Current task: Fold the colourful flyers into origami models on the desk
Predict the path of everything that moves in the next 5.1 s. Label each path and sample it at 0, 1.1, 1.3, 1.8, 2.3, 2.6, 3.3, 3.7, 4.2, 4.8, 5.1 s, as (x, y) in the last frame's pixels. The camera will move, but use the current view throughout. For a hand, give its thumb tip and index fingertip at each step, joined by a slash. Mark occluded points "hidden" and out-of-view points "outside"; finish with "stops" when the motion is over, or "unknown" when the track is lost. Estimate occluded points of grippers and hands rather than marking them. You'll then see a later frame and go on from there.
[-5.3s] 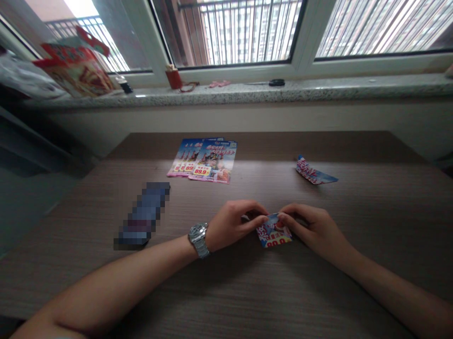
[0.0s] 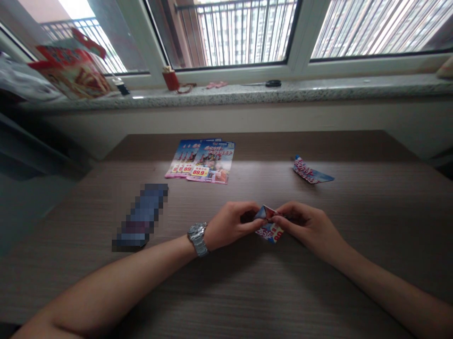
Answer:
left hand: (268, 223)/(265, 223) (266, 221)/(260, 225) (265, 219)/(259, 225) (265, 216)/(266, 211) (261, 210)/(259, 212) (260, 210)/(260, 212) (257, 210)/(256, 211) (252, 210)/(251, 208) (263, 235)/(272, 220) (265, 248)/(276, 224) (265, 252)/(278, 228)
right hand: (274, 220)/(274, 221) (276, 219)/(272, 223) (276, 219)/(273, 225) (274, 225)/(277, 234) (280, 215)/(274, 226) (279, 215)/(272, 226) (281, 219)/(272, 206) (275, 229)/(260, 212) (281, 219)/(267, 205) (284, 224)/(267, 207) (287, 220)/(271, 204)

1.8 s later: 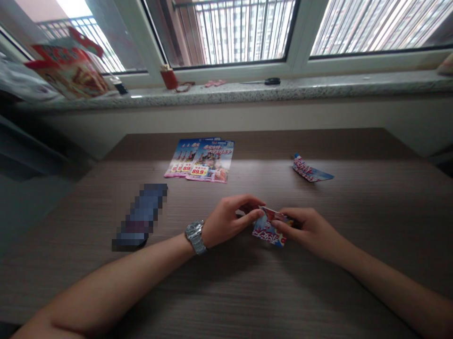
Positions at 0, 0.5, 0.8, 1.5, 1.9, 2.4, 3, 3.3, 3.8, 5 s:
small folded colourful flyer (origami piece): (272, 226) (268, 223) (268, 223) (263, 222) (261, 221) (271, 219) stops
left hand: (264, 214)/(265, 209) (260, 209)/(258, 211) (259, 209)/(259, 210) (256, 209)/(256, 210) (251, 208)/(251, 207) (262, 233)/(271, 219) (265, 246)/(275, 223) (264, 250)/(278, 227) (264, 254)/(277, 230) (262, 254)/(277, 233)
right hand: (274, 224)/(276, 233) (279, 214)/(273, 225) (278, 214)/(271, 224) (280, 217)/(271, 204) (274, 227)/(259, 211) (280, 218)/(267, 204) (283, 222)/(266, 205) (286, 219)/(270, 202) (290, 220)/(270, 210) (282, 220)/(266, 202)

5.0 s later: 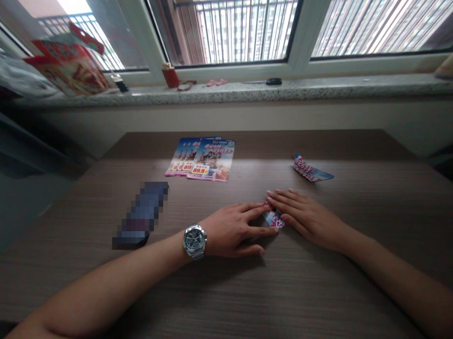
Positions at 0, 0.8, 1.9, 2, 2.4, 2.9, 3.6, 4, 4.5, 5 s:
small folded colourful flyer (origami piece): (273, 216) (275, 216) (275, 215) (273, 215) (267, 212) (268, 211) (274, 211) (274, 206) (267, 209) (266, 211)
left hand: (264, 252)/(279, 231) (264, 254)/(277, 232) (264, 237)/(274, 218) (263, 235)/(272, 216) (263, 232)/(269, 208) (260, 222)/(266, 210) (264, 230)/(270, 215) (258, 209)/(262, 205) (256, 211)/(254, 204) (257, 212)/(254, 203)
right hand: (284, 218)/(268, 201) (285, 211)/(271, 194) (287, 215)/(271, 201) (287, 216)/(271, 205) (285, 219)/(270, 207) (286, 220)/(270, 208) (287, 212)/(273, 207) (286, 211)/(278, 209) (281, 211)/(273, 203) (278, 212)/(269, 198)

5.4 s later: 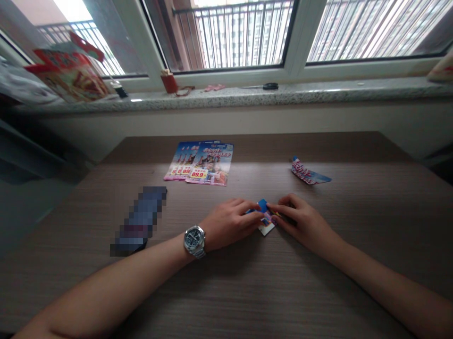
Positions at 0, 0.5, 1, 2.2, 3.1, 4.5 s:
small folded colourful flyer (origami piece): (263, 217) (263, 216) (260, 207) stops
left hand: (260, 225)/(265, 218) (261, 240)/(273, 230) (260, 229)/(267, 212) (263, 243)/(272, 220) (259, 231)/(266, 215) (257, 219)/(256, 217)
right hand: (275, 218)/(265, 207) (276, 217)/(266, 208) (280, 218)/(270, 211) (280, 218)/(270, 203) (283, 222)/(267, 215) (279, 221)/(268, 217)

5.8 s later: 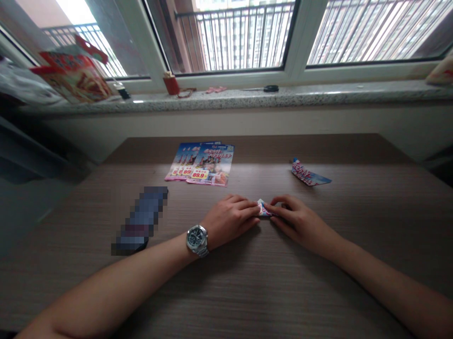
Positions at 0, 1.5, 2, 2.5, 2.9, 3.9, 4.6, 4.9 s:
small folded colourful flyer (origami piece): (263, 209) (268, 212) (269, 211) (271, 217) (270, 221) (272, 219) (271, 216) (270, 215)
right hand: (275, 218)/(261, 207) (275, 221)/(272, 207) (276, 221)/(277, 206) (275, 221)/(272, 205) (275, 218)/(273, 216) (278, 215)/(274, 214) stops

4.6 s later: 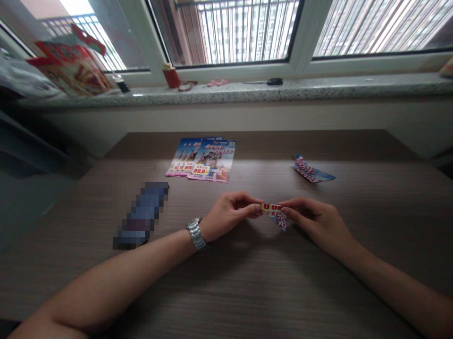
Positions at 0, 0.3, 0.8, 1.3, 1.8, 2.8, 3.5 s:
small folded colourful flyer (origami piece): (273, 213) (273, 212) (275, 221) (273, 221) (274, 227) (271, 224) (268, 227)
left hand: (263, 210)/(263, 206) (263, 209)/(264, 206) (265, 217)/(267, 215) (263, 217)/(264, 216) (268, 224)/(267, 225) (269, 222)/(267, 224) (269, 220)/(268, 219)
right hand: (283, 211)/(279, 210) (283, 210)/(279, 209) (280, 217)/(275, 215) (280, 217)/(274, 216) (277, 221)/(272, 222) (276, 221)/(273, 223) (275, 225)/(271, 223)

